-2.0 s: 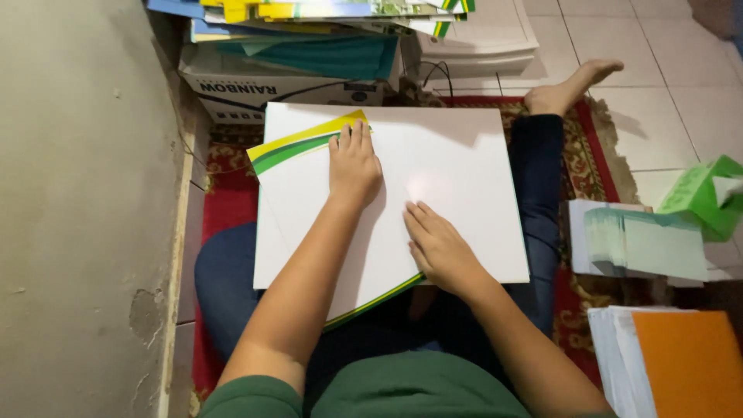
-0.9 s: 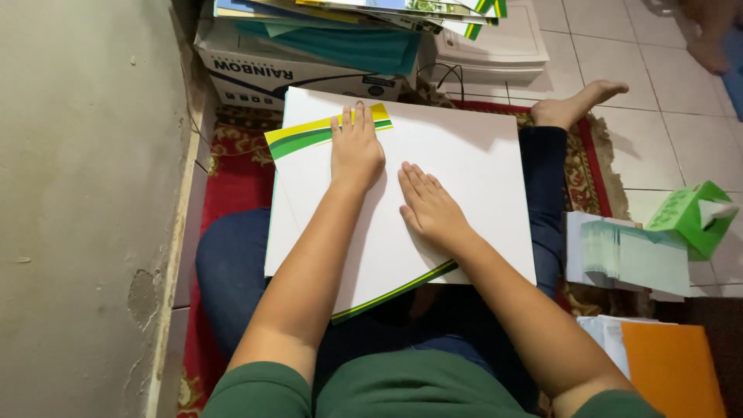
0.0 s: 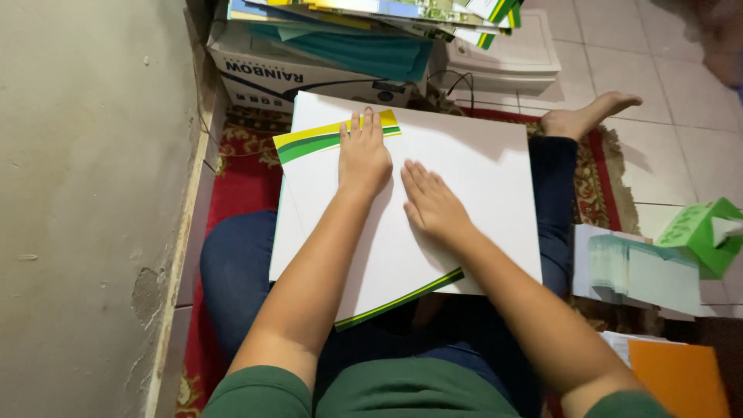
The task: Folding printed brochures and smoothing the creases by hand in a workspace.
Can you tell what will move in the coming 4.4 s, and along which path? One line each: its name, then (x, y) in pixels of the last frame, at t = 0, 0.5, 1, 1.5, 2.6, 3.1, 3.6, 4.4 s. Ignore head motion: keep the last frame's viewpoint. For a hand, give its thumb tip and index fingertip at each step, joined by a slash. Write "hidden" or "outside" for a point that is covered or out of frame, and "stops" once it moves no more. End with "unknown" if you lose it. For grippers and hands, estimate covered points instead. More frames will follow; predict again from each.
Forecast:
white brochure with yellow and green stripes: (367, 218) (369, 224) (365, 218) (362, 226) (351, 223) (355, 233) (360, 225) (363, 225)
left hand: (377, 150)/(378, 118) (377, 151)/(377, 116) (374, 149)/(374, 114) (375, 149)/(375, 116) (395, 138)/(387, 108) (392, 136)/(380, 107) (396, 130)/(381, 106) (395, 145)/(389, 112)
right hand: (406, 203)/(403, 169) (403, 184)/(400, 150) (407, 201)/(402, 166) (399, 182)/(398, 148) (422, 245)/(422, 207) (393, 176)/(391, 139) (398, 190)/(399, 156) (406, 209)/(408, 175)

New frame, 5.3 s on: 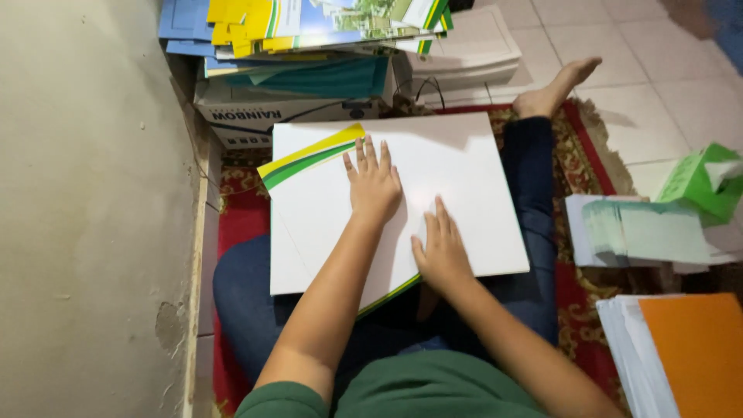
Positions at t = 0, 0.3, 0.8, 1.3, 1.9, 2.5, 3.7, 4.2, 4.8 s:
white brochure with yellow and green stripes: (354, 221) (355, 221) (412, 91) (375, 58) (332, 19) stops
left hand: (394, 170)/(382, 145) (393, 174)/(385, 143) (364, 200)/(352, 166) (366, 208)/(340, 182) (414, 203)/(405, 159) (370, 170)/(374, 147) (382, 172)/(394, 142) (404, 189)/(421, 153) (446, 201)/(469, 177)
right hand: (414, 237)/(425, 215) (421, 229)/(426, 221) (504, 109)/(500, 102) unknown

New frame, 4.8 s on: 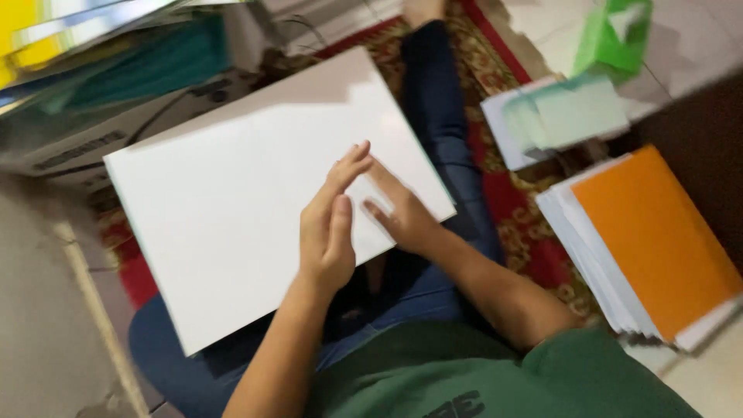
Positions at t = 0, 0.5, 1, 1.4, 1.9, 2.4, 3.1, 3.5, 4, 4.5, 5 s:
stack of mint green folded cards: (565, 114) (565, 114) (575, 112) (567, 118) (563, 116) (566, 112) (564, 110) (561, 107) (580, 91) (420, 145) (335, 215)
left hand: (343, 197)/(364, 154) (379, 190)/(384, 170) (383, 192)/(390, 179) (383, 192)/(390, 182) (383, 192)/(389, 183) (382, 192)/(390, 183) (381, 192)/(389, 187) (380, 194)/(388, 192) (379, 195)/(386, 194) (276, 185)/(305, 157) (336, 253)/(268, 191)
right hand: (368, 205)/(364, 162) (580, 156)/(541, 165) (572, 118)/(547, 138) (566, 124)/(552, 137) (564, 126)/(557, 142) (568, 120)/(562, 137) (561, 115)/(562, 133) (560, 117)/(556, 125) (580, 108)/(578, 113) (463, 167)/(455, 160) (380, 217)/(380, 176)

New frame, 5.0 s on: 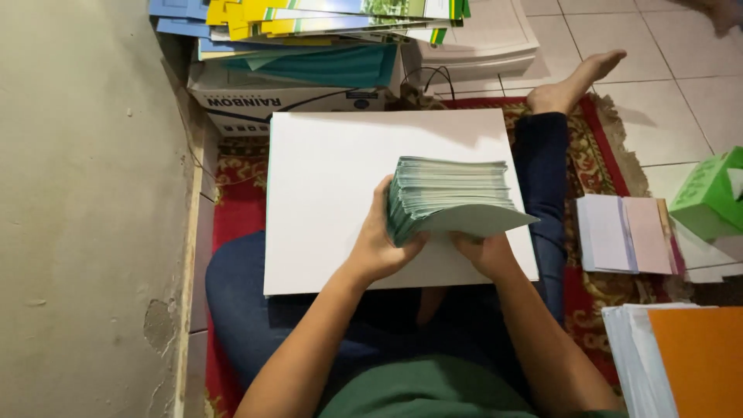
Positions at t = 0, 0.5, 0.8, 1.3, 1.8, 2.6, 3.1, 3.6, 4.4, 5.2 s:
stack of mint green folded cards: (455, 202) (444, 191) (447, 198) (477, 200) (481, 192) (492, 202) stops
mint and cream folding card with red ornament: hidden hidden hidden hidden (479, 194) (520, 184) (424, 227) (443, 213) (343, 258) (342, 204)
left hand: (432, 238)/(400, 170) (433, 242)/(391, 165) (435, 242)/(404, 178) (468, 202)/(431, 186) (455, 198)/(438, 178) (476, 244)/(467, 235) (389, 251)/(392, 190) (412, 224)/(412, 185) (302, 219)/(314, 223) (258, 241)/(276, 228)
right hand: (459, 232)/(470, 199) (443, 245)/(458, 213) (442, 240)/(456, 209) (488, 202)/(503, 187) (490, 203)/(521, 176) (520, 210)/(533, 183) (492, 217)/(439, 195) (459, 231)/(462, 206) (433, 222)/(424, 218) (344, 261)/(346, 227)

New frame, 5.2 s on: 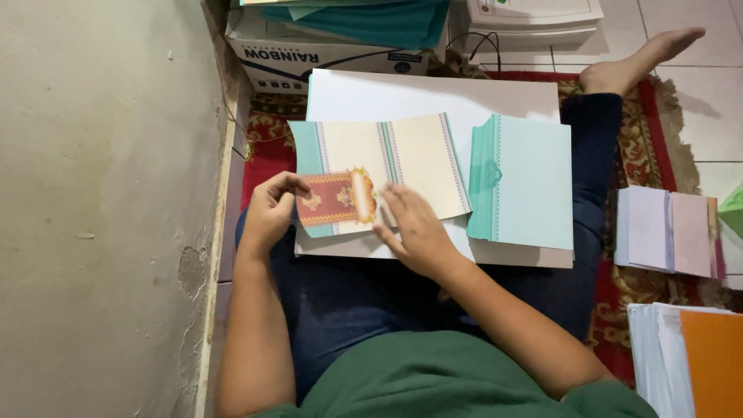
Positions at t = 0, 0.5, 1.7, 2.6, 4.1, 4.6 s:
stack of mint green folded cards: (522, 182) (522, 182) (542, 149) stops
mint and cream folding card with red ornament: (377, 174) (382, 164) (382, 164) (382, 164) (395, 192) (393, 196)
left hand: (290, 202)/(310, 191) (334, 170)/(321, 141) (505, 174)/(485, 183) (452, 281)/(448, 271) (413, 204)/(404, 169) (401, 201)/(396, 167)
right hand: (376, 230)/(380, 196) (532, 258)/(578, 249) (527, 216)/(564, 185) (565, 212)/(562, 211) (418, 201)/(417, 189) (412, 177)/(401, 151)

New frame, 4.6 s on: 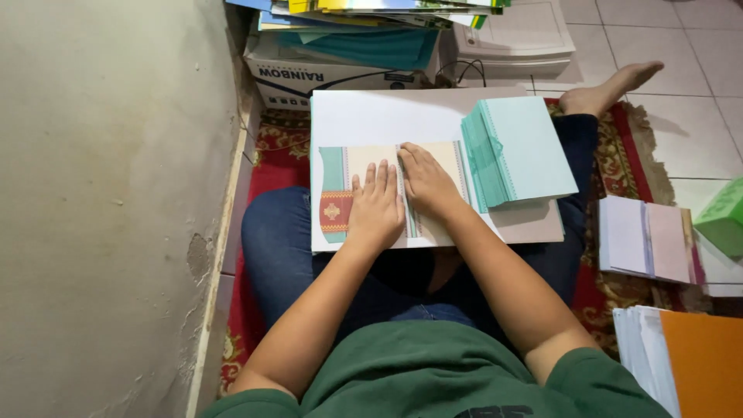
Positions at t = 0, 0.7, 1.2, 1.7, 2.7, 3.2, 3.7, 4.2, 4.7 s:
left hand: (399, 199)/(395, 169) (399, 196)/(394, 165) (405, 195)/(400, 164) (387, 199)/(369, 171) (368, 166)/(345, 144) (366, 166)/(344, 144) (365, 168)/(345, 144) (364, 170)/(346, 145) (387, 174)/(388, 151)
right hand: (410, 178)/(401, 154) (410, 201)/(403, 168) (414, 183)/(413, 156) (413, 182)/(401, 152) (417, 164)/(421, 138) (390, 184)/(393, 155) (419, 208)/(424, 181) (504, 190)/(541, 170) (568, 173)/(561, 168)

